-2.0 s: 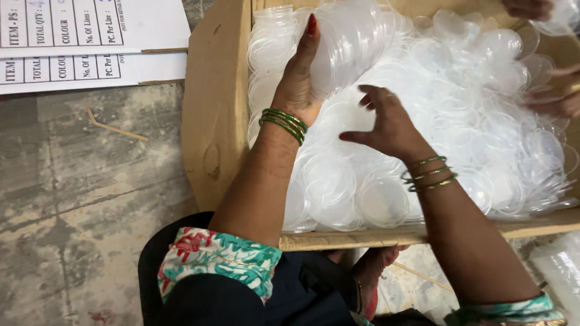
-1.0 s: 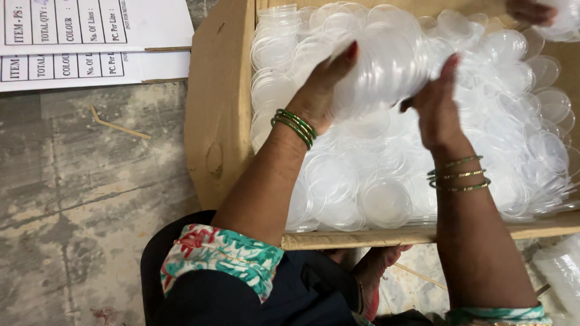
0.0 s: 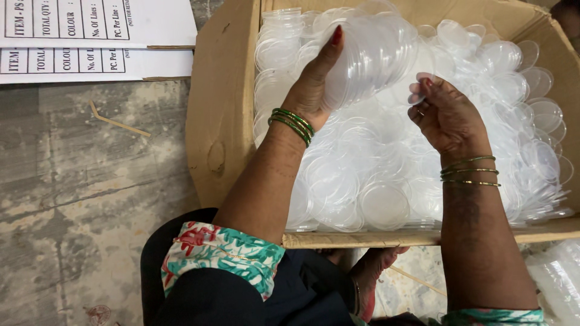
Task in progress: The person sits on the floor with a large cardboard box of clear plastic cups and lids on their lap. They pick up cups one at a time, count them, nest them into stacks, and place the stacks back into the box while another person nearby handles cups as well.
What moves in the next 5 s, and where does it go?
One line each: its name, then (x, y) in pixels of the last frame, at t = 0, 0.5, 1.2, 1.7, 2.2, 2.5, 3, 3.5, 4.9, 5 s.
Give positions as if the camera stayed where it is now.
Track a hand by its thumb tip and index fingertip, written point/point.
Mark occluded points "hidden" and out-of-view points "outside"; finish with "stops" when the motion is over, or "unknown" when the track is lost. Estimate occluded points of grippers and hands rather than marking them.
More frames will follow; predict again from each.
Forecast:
stack of clear plastic lids: (370, 57) (364, 50) (382, 77) (381, 92) (371, 66) (370, 67) (372, 69) (388, 97) (353, 46) (355, 48)
clear plastic lid: (415, 77) (450, 95) (426, 83) hidden hidden hidden hidden hidden hidden hidden
clear plastic lid: hidden hidden hidden hidden hidden hidden (428, 84) (416, 88) hidden hidden
left hand: (333, 39)/(353, 33) (320, 32)/(345, 24) (362, 62)/(376, 55) (374, 70)/(370, 58) (338, 46)/(356, 43) (339, 46)/(358, 44) (341, 50)/(360, 46) (373, 79)/(388, 72) (299, 36)/(323, 19) (304, 37)/(329, 22)
right hand: (429, 82)/(424, 80) (443, 83)/(433, 86) (442, 71)/(431, 79) (432, 72)/(415, 76) (358, 147)/(380, 121) (358, 148)/(378, 130) (432, 79)/(445, 81) (452, 75)/(398, 70) (439, 83)/(434, 84) (454, 76)/(451, 79)

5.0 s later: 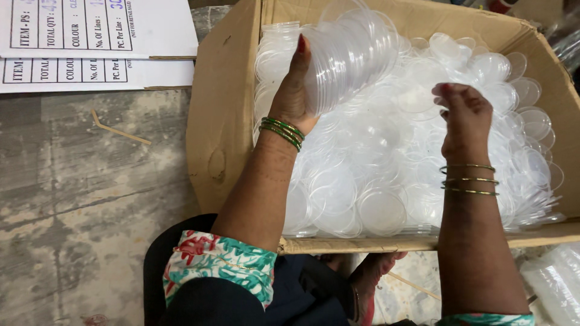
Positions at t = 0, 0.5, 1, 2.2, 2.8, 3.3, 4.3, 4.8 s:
stack of clear plastic lids: (351, 59) (374, 86) (358, 68) (366, 85) (371, 93) (378, 100) (373, 53) (370, 59)
clear plastic lid: hidden hidden hidden (435, 74) (458, 53) (438, 58) hidden hidden
left hand: (302, 49)/(326, 34) (355, 72)/(371, 69) (311, 53)/(340, 44) (328, 65)/(352, 61) (329, 74)/(365, 70) (343, 89)/(367, 73) (319, 54)/(349, 39) (313, 54)/(343, 38)
right hand: (446, 86)/(444, 88) (432, 82)/(418, 80) (380, 115)/(369, 117) (442, 80)/(443, 83) (461, 75)/(450, 77) (448, 80)/(432, 75) (332, 189)/(326, 192) (323, 194)/(316, 173)

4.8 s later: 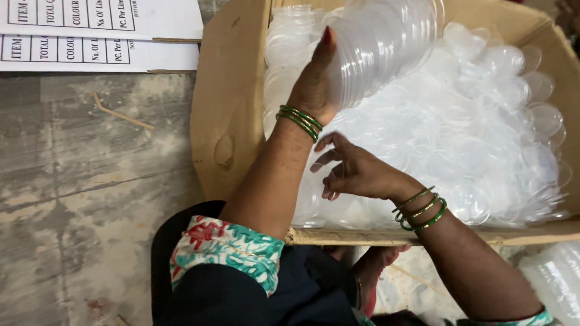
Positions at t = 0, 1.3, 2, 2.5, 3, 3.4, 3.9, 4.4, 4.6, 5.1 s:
stack of clear plastic lids: (382, 47) (388, 50) (387, 55) (385, 58) (379, 65) (379, 65) (372, 47) (387, 44) (381, 41) (362, 40)
left hand: (325, 40)/(355, 25) (335, 36)/(363, 17) (330, 40)/(362, 18) (328, 40)/(359, 19) (321, 40)/(355, 23) (322, 41)/(358, 22) (316, 30)/(347, 16) (328, 32)/(359, 20) (318, 26)/(352, 15) (297, 26)/(337, 7)
right hand: (328, 185)/(321, 163) (311, 201)/(307, 194) (306, 205)/(302, 199) (306, 207)/(304, 195) (301, 205)/(292, 188) (292, 199)/(286, 187) (398, 147)/(387, 136) (399, 155)/(385, 145) (353, 162)/(350, 144) (326, 179)/(316, 166)

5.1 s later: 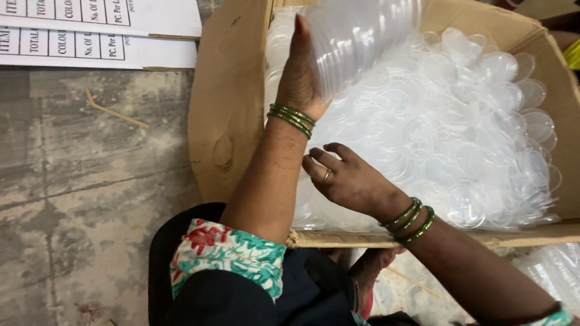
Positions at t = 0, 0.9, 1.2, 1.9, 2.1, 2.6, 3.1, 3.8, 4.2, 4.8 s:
stack of clear plastic lids: (362, 43) (364, 38) (364, 39) (363, 41) (365, 41) (372, 39) (375, 36) (353, 39) (346, 47) (364, 107)
few clear plastic lids: hidden hidden hidden (331, 152) (332, 148) (328, 169) (329, 145) (394, 124) (429, 114) (419, 110)
left hand: (299, 28)/(338, 10) (299, 22)/(338, 4) (300, 24)/(336, 10) (298, 26)/(330, 11) (301, 27)/(335, 12) (307, 25)/(339, 11) (310, 29)/(340, 13) (293, 25)/(332, 13) (295, 30)/(336, 19) (353, 81)/(368, 85)
right hand: (324, 181)/(314, 167) (329, 210)/(323, 183) (322, 226)/(315, 195) (334, 171)/(333, 160) (333, 165)/(332, 150) (328, 184)/(324, 157) (322, 151)/(330, 125) (357, 136)/(363, 98) (432, 109)/(437, 97) (431, 103)/(435, 94)

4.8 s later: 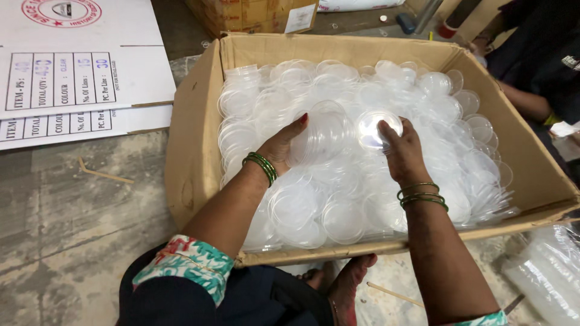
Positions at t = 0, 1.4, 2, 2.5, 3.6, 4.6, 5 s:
stack of clear plastic lids: (322, 136) (345, 139) (347, 138) (347, 141) (308, 120) (350, 177) (339, 166)
short stack of clear plastic lids: hidden hidden hidden hidden (454, 120) (373, 118) (426, 131)
left hand: (303, 116)/(324, 117) (325, 117)/(345, 120) (325, 118)/(346, 119) (330, 125)/(342, 124) (296, 102)/(309, 101) (343, 148)/(361, 157) (336, 142)/(346, 148)
right hand: (384, 123)/(389, 115) (374, 130)/(375, 113) (370, 140)/(378, 112) (355, 164)/(375, 111) (456, 128)/(456, 116) (376, 134)/(385, 109) (440, 155)/(441, 143)

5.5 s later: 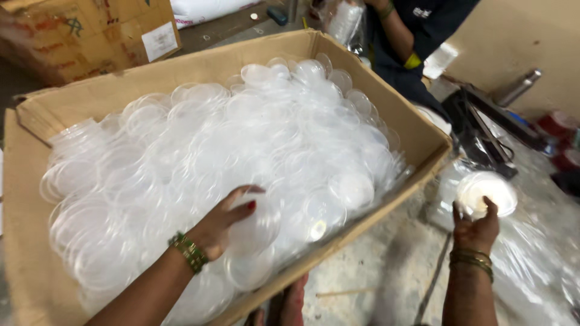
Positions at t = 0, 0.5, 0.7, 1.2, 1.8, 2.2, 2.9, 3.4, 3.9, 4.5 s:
stack of clear plastic lids: (254, 222) (217, 257) (214, 261) (249, 233) (319, 293) (460, 222) (423, 196) (415, 201) stops
left hand: (254, 202)/(260, 192) (207, 251)/(222, 221) (204, 259)/(221, 220) (246, 225)/(254, 200) (330, 248)/(319, 194) (327, 276)/(324, 219) (310, 285)/(318, 253) (339, 266)/(342, 233) (256, 171)/(226, 146) (270, 190)/(231, 137)
right hand: (489, 192)/(490, 191) (414, 164)/(426, 174) (412, 161)/(422, 171) (466, 209)/(454, 210) (322, 273)/(354, 212) (462, 213)/(450, 201) (415, 186)/(414, 190) (467, 200)/(456, 204) (283, 161)/(287, 139) (253, 148)/(259, 149)

